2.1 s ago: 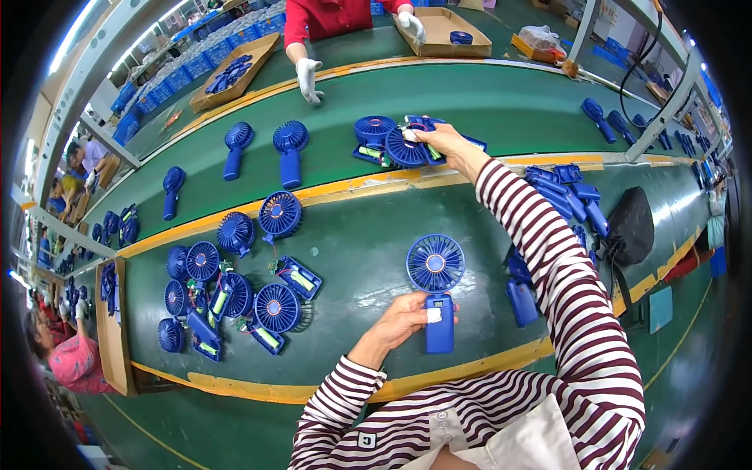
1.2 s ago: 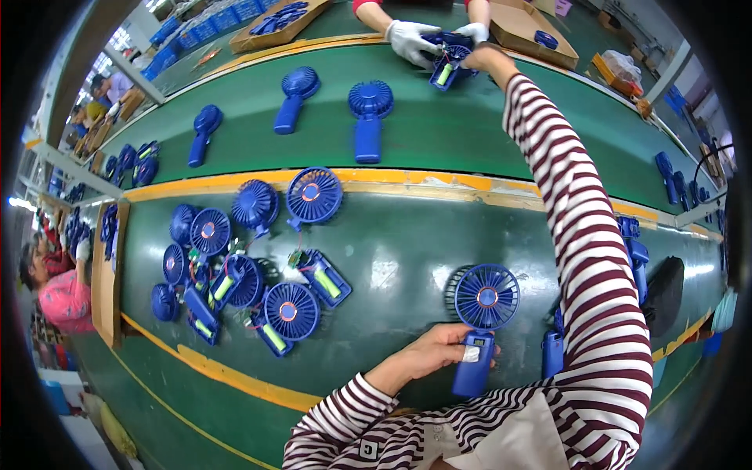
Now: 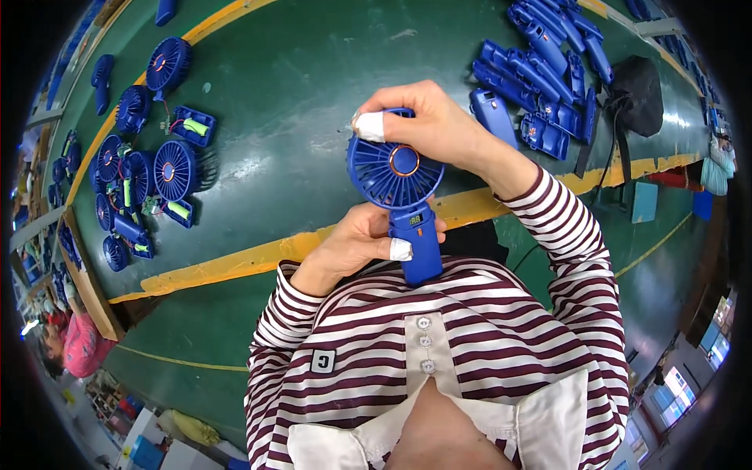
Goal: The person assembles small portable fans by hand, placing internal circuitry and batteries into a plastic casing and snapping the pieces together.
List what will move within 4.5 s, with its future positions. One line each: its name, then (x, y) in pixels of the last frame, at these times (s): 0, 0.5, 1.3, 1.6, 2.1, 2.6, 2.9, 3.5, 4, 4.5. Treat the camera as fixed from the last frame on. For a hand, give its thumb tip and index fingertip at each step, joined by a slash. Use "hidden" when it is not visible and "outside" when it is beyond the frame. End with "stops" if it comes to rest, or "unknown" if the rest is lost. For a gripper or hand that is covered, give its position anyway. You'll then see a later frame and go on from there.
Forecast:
blue handheld fan: (402, 190) (413, 197) (374, 157) (385, 155) (361, 133) (335, 137) (335, 137) (338, 128) (344, 124) (350, 126)
blue fan handle cover: (416, 244) (418, 246) (401, 217) (408, 212) (408, 177) (453, 126) stops
left hand: (412, 252)/(430, 197) (417, 266)/(437, 227) (404, 225)/(393, 177) (405, 222)/(399, 176) (387, 192)/(389, 151) (340, 186)/(354, 149) (337, 158)/(355, 152) (351, 147)/(364, 139) (362, 147)/(371, 136) (357, 150)/(368, 142)
right hand: (365, 122)/(361, 124) (388, 117)/(409, 145) (380, 207)/(408, 180) (389, 210)/(402, 181) (386, 175)/(420, 159) (386, 162)/(378, 143) (382, 163)/(371, 154) (381, 169)/(383, 153) (388, 151)/(396, 131) (393, 157)/(386, 142)

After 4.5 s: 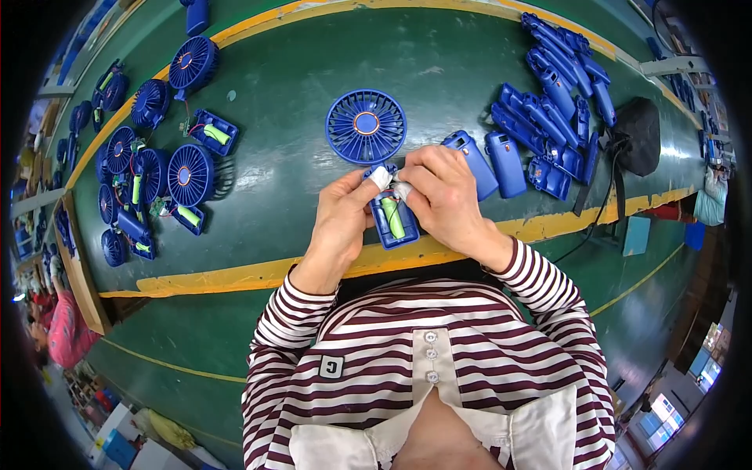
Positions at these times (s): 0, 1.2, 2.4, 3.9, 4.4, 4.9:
blue handheld fan: (374, 154) (377, 155) (385, 163) (380, 160) (381, 163) (402, 86)
blue fan handle cover: (472, 163) (467, 165) (441, 197) (409, 209) (414, 212) (447, 129)
left hand: (377, 177)/(388, 170) (383, 180)/(394, 175) (384, 175)/(405, 176) (398, 176)/(408, 176) (405, 194)/(414, 174) (399, 185)/(402, 159)
right hand: (412, 188)/(408, 174) (466, 193)/(477, 164) (456, 227)/(464, 176) (417, 231)/(442, 202) (407, 220)/(409, 209) (440, 140)/(442, 128)

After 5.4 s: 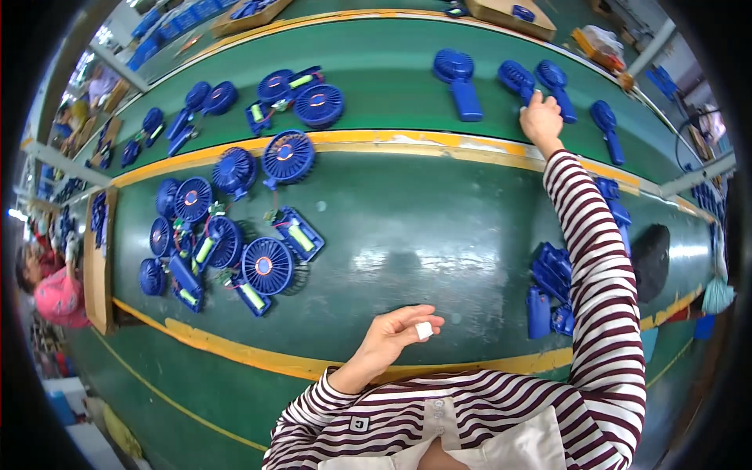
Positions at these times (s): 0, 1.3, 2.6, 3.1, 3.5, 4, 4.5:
blue handheld fan: (524, 87) (586, 111) stops
blue fan with wired battery casing: (288, 159) (288, 159) (288, 159) (288, 159) (271, 163) (310, 170) (469, 259)
blue fan with loose handle: (216, 101) (226, 111) (290, 83) (342, 53) (322, 49) hidden hidden
blue fan with wired battery casing: (316, 107) (316, 107) (334, 75) (359, 37) (361, 39) (367, 44) hidden
left hand: (424, 327)/(434, 308) (193, 135)/(176, 117) (305, 93)/(286, 68) (333, 49)/(326, 40) (261, 115)/(270, 107) (374, 338)/(386, 316) (373, 295)/(375, 253)
right hand: (529, 109)/(538, 97) (381, 140)/(392, 96) (352, 100)/(379, 64) (368, 54)/(392, 42) (289, 154)/(297, 117) (318, 182)/(330, 140) (477, 271)/(496, 231)

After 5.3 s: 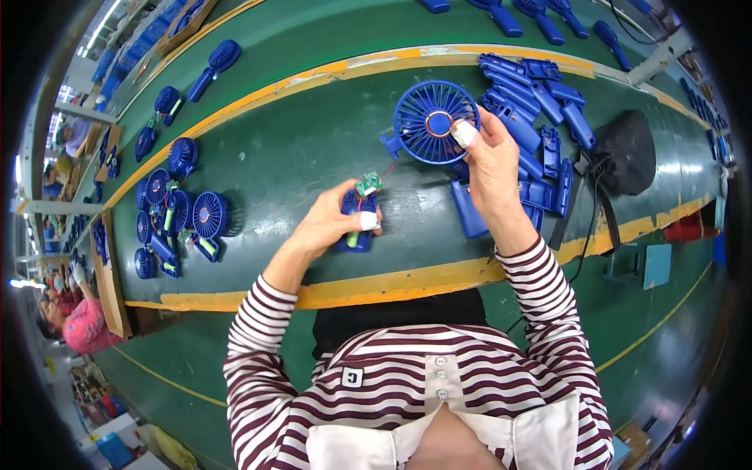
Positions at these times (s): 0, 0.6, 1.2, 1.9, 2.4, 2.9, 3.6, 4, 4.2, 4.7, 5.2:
blue fan with wired battery casing: (430, 127) (366, 203) (362, 183) (361, 182) (355, 181) (359, 181) (358, 186) (359, 187) (360, 185) (362, 187) (367, 191)
left hand: (373, 208)/(371, 192) (376, 249)/(375, 229) (363, 208)/(368, 210) (358, 201)/(368, 203) (347, 195)/(361, 193) (347, 194)/(364, 191) (335, 188)/(362, 188) (336, 188)/(362, 189) (338, 190)/(357, 193) (357, 208)/(368, 206) (364, 209)/(373, 207)
right hand: (456, 127)/(466, 104) (386, 149)/(377, 157) (382, 139)/(383, 133) (364, 203)/(354, 185) (369, 225)/(362, 213) (378, 227)/(374, 221) (377, 197)/(365, 188) (380, 199)/(365, 189) (384, 204)/(364, 192) (377, 218)/(368, 206) (382, 214)/(381, 209)

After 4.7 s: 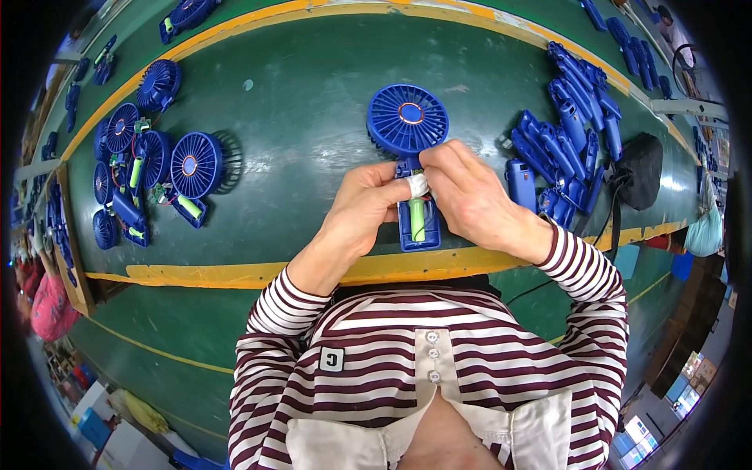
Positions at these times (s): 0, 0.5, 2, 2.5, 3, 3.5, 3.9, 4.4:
blue fan with wired battery casing: (411, 149) (407, 154) (390, 155) (404, 163) (424, 174) (432, 171) (431, 170) (427, 167)
blue fan handle cover: (521, 186) (521, 186) (521, 186) (514, 187) (498, 194) (449, 224) (444, 219) (443, 219)
left hand: (415, 178)/(424, 176) (414, 178)/(422, 175) (410, 184)/(418, 179) (414, 189)/(424, 182) (436, 199)/(443, 195) (417, 171)/(442, 183) (419, 174)/(440, 184) (438, 189)/(445, 186)
right hand: (438, 194)/(432, 179) (437, 187)/(439, 181) (493, 212)/(521, 184) (512, 211)/(533, 181) (499, 218)/(517, 186) (453, 247)/(469, 202) (447, 243)/(462, 200) (440, 241)/(461, 199)

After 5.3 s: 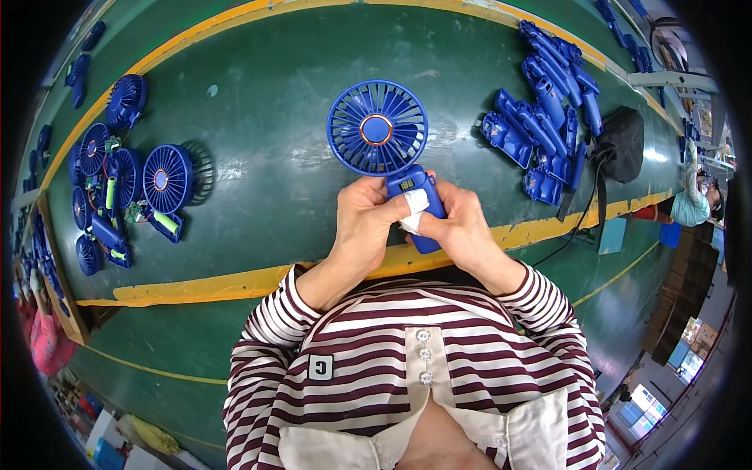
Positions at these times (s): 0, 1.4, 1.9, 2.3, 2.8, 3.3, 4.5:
blue fan with wired battery casing: (387, 156) outside stops
blue fan with wired battery casing: (167, 180) (186, 172) (429, 134) (450, 92) (437, 112) (394, 142) (362, 132)
left hand: (417, 199)/(420, 171) (228, 176)/(169, 143) (331, 167)/(300, 102) (329, 156)/(325, 108) (361, 169)/(366, 154) (391, 186)/(393, 171) (359, 160)/(372, 166)
right hand: (412, 219)/(410, 201) (251, 165)/(259, 112) (447, 147)/(469, 90) (480, 91)/(484, 61) (474, 74)/(450, 69) (409, 75)/(394, 83) (376, 197)/(362, 166)

